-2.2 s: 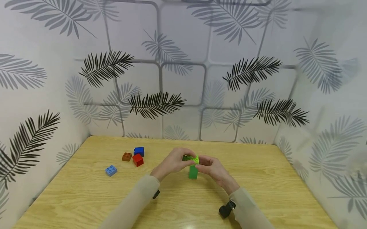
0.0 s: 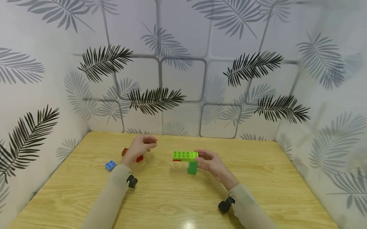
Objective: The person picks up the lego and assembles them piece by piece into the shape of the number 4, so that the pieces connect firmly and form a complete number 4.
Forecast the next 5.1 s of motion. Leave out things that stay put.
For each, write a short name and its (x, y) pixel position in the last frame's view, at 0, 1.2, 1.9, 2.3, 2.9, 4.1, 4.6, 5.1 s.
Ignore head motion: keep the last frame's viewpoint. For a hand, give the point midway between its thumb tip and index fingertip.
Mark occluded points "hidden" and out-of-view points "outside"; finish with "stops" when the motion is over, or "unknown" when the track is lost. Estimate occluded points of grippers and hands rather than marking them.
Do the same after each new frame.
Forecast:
dark blue lego brick: hidden (140, 147) (145, 143) (149, 142) (159, 142) (182, 147) (188, 149) (192, 150)
left hand: (160, 140) (147, 142) (150, 138) (153, 135) (165, 136) (183, 142) (189, 143) (193, 145)

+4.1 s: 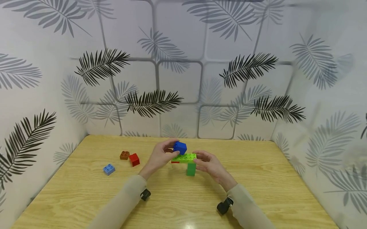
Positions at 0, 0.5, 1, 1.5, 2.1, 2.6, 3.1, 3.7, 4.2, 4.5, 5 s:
dark blue lego brick: (180, 148) (186, 151) (190, 152) stops
left hand: (181, 144) (187, 145) (191, 147) (192, 149) (193, 150) (194, 149) (186, 148) (160, 144) (146, 150) (141, 153) (142, 156)

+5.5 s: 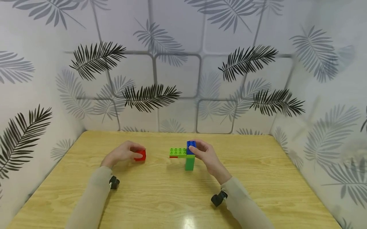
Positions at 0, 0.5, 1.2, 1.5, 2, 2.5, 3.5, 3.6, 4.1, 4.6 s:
red lego brick: (140, 155) (143, 146) (165, 142) (170, 144) (173, 148) stops
left hand: (148, 149) (152, 141) (170, 138) (174, 140) (178, 144) (177, 148) (177, 144) (176, 143) (162, 138) (149, 140)

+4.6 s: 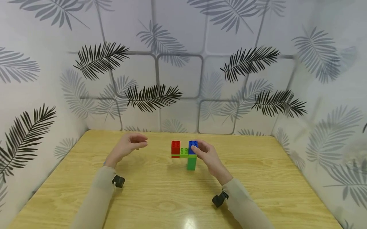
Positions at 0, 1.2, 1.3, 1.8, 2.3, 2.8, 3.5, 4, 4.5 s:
brown lego brick: hidden (126, 150) (127, 150) (134, 148) (138, 144) (141, 139) (153, 137) (163, 135) (172, 135)
left hand: (151, 139) (133, 148) (134, 148) (141, 145) (146, 142) (149, 137) (160, 134) (168, 132) (174, 134)

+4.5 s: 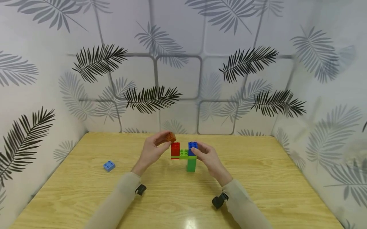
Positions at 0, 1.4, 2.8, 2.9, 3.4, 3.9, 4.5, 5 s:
brown lego brick: (171, 137) (191, 142) stops
left hand: (173, 136) (192, 140) (193, 142) (192, 143) (173, 138) (162, 141) (146, 149) (129, 154)

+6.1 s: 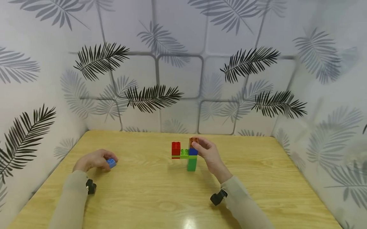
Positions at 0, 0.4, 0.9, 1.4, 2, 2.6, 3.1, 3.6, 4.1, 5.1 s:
light blue lego brick: (111, 163) (114, 157) (127, 144) (138, 139) (154, 138) (171, 140) (177, 142) (177, 142) (176, 144) (174, 139)
left hand: (121, 162) (125, 155) (137, 140) (145, 136) (159, 136) (174, 139) (179, 140) (179, 141) (179, 143) (177, 139)

